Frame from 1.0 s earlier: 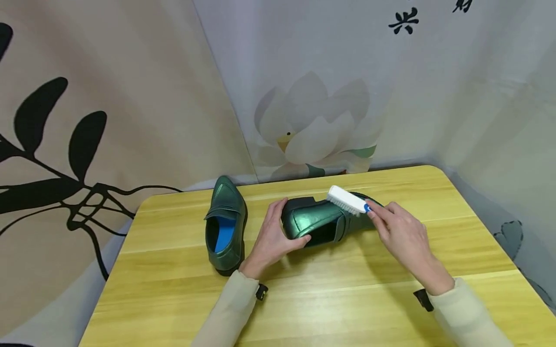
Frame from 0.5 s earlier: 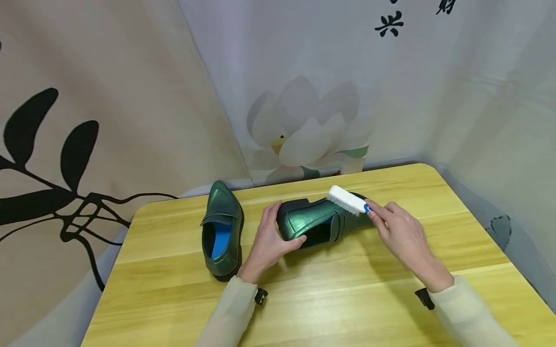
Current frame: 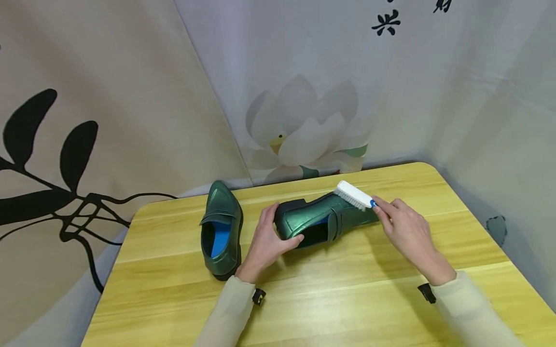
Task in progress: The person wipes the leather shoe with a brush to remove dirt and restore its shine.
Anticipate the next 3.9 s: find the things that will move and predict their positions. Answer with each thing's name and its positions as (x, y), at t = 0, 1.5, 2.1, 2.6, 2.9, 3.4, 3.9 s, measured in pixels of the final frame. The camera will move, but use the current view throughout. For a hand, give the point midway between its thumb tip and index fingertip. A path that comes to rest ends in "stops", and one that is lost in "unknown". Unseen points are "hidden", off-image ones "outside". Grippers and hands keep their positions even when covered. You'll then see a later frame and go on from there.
green leather loafer: (327, 218) (316, 209) (312, 196) (251, 193) (195, 198) (158, 227) (179, 238)
white brush with blue handle: (361, 200) (380, 194) (382, 194) (382, 192) (376, 193) (375, 195) (373, 198)
left hand: (285, 217) (298, 213) (288, 210) (229, 213) (179, 222) (141, 240) (167, 254)
right hand: (368, 204) (387, 202) (389, 203) (389, 201) (384, 202) (383, 204) (382, 207)

